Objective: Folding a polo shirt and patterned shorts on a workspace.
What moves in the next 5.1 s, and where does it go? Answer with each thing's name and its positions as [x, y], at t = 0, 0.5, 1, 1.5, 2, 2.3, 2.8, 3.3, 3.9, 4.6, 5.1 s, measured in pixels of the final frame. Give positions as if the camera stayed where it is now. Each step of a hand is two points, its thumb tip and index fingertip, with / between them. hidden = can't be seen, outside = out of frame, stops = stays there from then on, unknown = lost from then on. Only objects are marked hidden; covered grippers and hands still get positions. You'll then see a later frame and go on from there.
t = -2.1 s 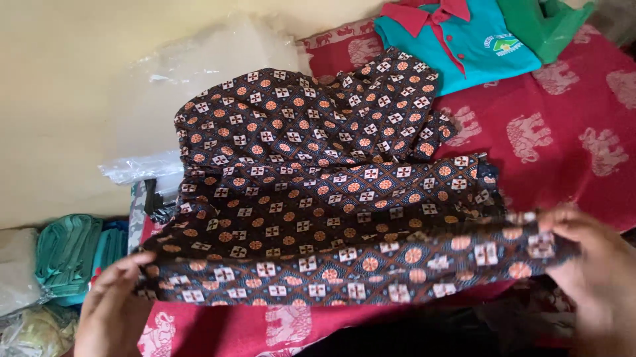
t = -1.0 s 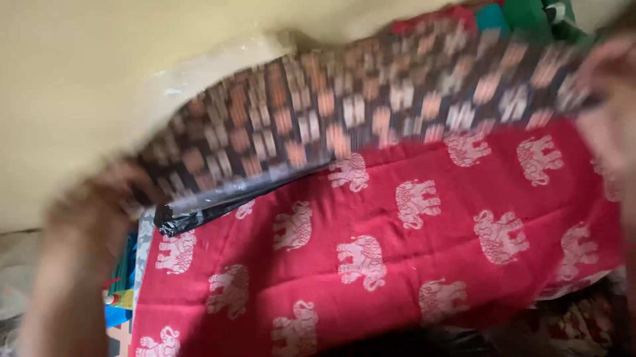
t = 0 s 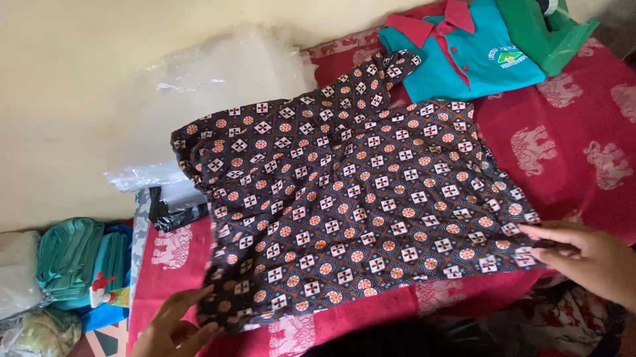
left hand: [210, 331]/[208, 293] [216, 289]/[218, 264] [233, 279]/[232, 261] [235, 280]/[232, 260] [236, 284]/[234, 264] [236, 282]/[233, 260] [214, 235]/[196, 223] [217, 231]/[209, 223] stops
right hand: [543, 257]/[525, 232] [515, 209]/[514, 195] [508, 191]/[517, 190] [512, 217]/[513, 210] [534, 240]/[540, 223] [540, 220]/[545, 209] [476, 160]/[493, 157] [491, 160]/[500, 158] [499, 180]/[509, 171] [505, 187]/[515, 191] [500, 203]/[520, 207]

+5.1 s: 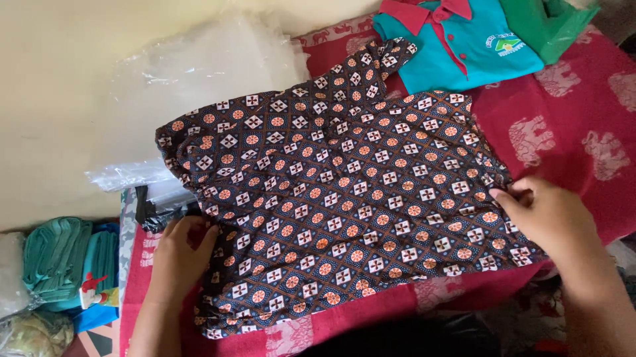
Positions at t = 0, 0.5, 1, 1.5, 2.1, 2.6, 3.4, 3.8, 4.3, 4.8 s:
brown patterned batik shorts: [340, 196] [340, 197] [342, 194] [342, 194] [333, 194] [356, 189] [349, 186] [336, 166] [347, 190] [362, 216]
left hand: [212, 233]/[204, 223] [213, 234]/[203, 224] [208, 239]/[185, 220] [216, 137]/[211, 110] [227, 104]/[221, 106] [232, 146]/[227, 134] [208, 120]/[191, 106] [158, 98]/[152, 91] [140, 159]/[142, 149] [203, 278]/[202, 257]
right hand: [498, 196]/[518, 199] [521, 205]/[541, 215] [567, 169]/[569, 174] [420, 60]/[419, 53] [359, 75]/[360, 64] [385, 98]/[399, 96] [379, 54]/[368, 51] outside [490, 38]/[476, 19] [524, 206]/[507, 186]

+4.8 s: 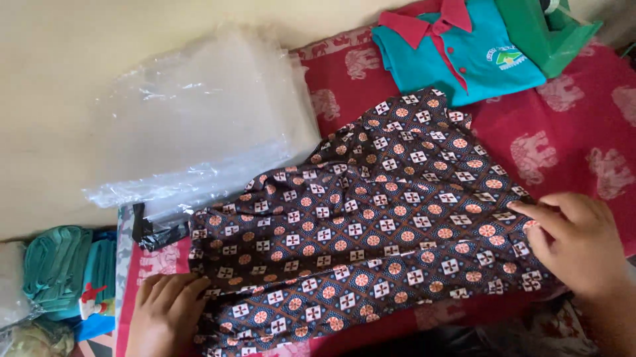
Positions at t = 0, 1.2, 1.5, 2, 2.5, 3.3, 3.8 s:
brown patterned batik shorts: [368, 233] [371, 244] [370, 243] [370, 246] [369, 242] stops
left hand: [204, 302]/[203, 280] [200, 352]/[201, 331] [167, 287]/[173, 270] [230, 237]/[222, 223] [222, 239]/[211, 234] [211, 247]/[202, 228] [192, 265]/[169, 241]
right hand: [537, 227]/[519, 207] [557, 302]/[536, 272] [569, 204]/[569, 195] [447, 134]/[440, 107] [453, 118]/[461, 106] [450, 116]/[470, 111] [493, 166]/[509, 162]

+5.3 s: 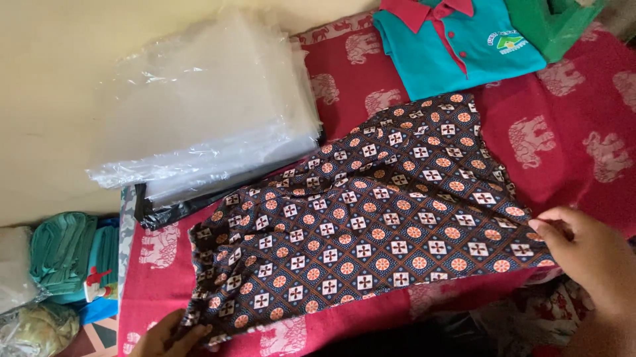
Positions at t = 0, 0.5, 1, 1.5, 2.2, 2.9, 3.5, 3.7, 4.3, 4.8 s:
brown patterned batik shorts: [366, 220] [368, 222] [369, 222] [368, 224] [350, 227] [352, 224] [353, 225] [353, 225] [358, 214] [355, 216]
left hand: [199, 333]/[201, 318] [235, 301]/[234, 291] [298, 286]/[301, 277] [300, 304]/[298, 299] [235, 202]/[233, 188] [244, 192]/[234, 190] [262, 212]/[261, 198] [278, 247]/[284, 240] [263, 311]/[276, 294] [206, 231]/[196, 229]
right hand: [539, 229]/[544, 225] [441, 259]/[438, 244] [398, 267]/[403, 269] [413, 296]/[412, 292] [417, 133]/[406, 118] [390, 134]/[387, 117] [388, 126]/[375, 106] [374, 147]/[364, 118] [401, 265]/[400, 235] [430, 264]/[425, 264]

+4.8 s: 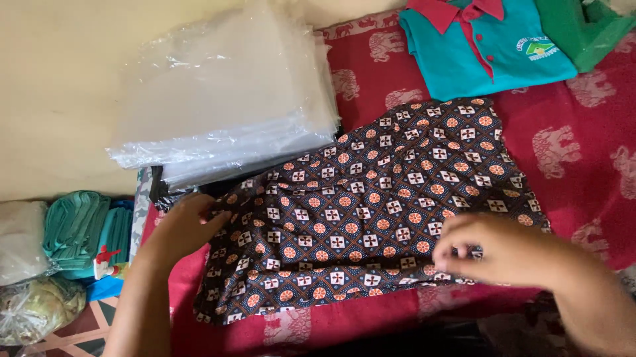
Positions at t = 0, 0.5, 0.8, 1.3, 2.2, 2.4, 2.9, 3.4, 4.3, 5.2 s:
brown patterned batik shorts: [370, 213] [370, 216] [373, 216] [370, 212] [373, 233] [371, 233] [373, 231] [377, 234] [375, 232] [368, 230]
left hand: [222, 214]/[212, 211] [231, 211]/[222, 195] [225, 209]/[221, 196] [230, 199]/[202, 179] [348, 202]/[360, 178] [346, 197]/[349, 190] [353, 208]/[360, 172] [365, 221]/[367, 172] [449, 189]/[449, 149] [403, 150]/[430, 130]
right hand: [446, 267]/[440, 266] [388, 142]/[379, 121] [371, 153]/[363, 126] [394, 139]/[387, 120] [419, 202]/[413, 188] [450, 202]/[452, 178] [489, 226]/[504, 191] [417, 232]/[408, 187] [518, 248]/[548, 239] [484, 259]/[499, 238]

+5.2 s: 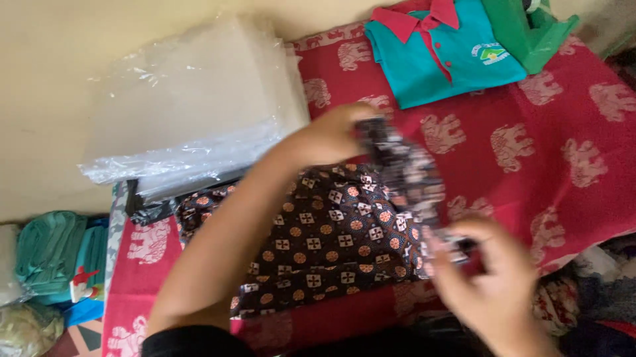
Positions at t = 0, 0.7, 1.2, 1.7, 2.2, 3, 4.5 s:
brown patterned batik shorts: [333, 233] [281, 239] [270, 237] [265, 238] [261, 241] [272, 242] [272, 244]
left hand: [363, 156]/[387, 136] [234, 214]/[236, 194] [205, 200]/[202, 181] [203, 210]/[200, 186] [211, 268]/[218, 253] [227, 192]/[224, 180] [224, 196]/[216, 181]
right hand: [438, 252]/[448, 232] [258, 294]/[253, 289] [242, 307]/[235, 297] [270, 300]/[266, 296] [313, 306]/[307, 277] [311, 165]/[303, 152] [322, 172]/[340, 172]

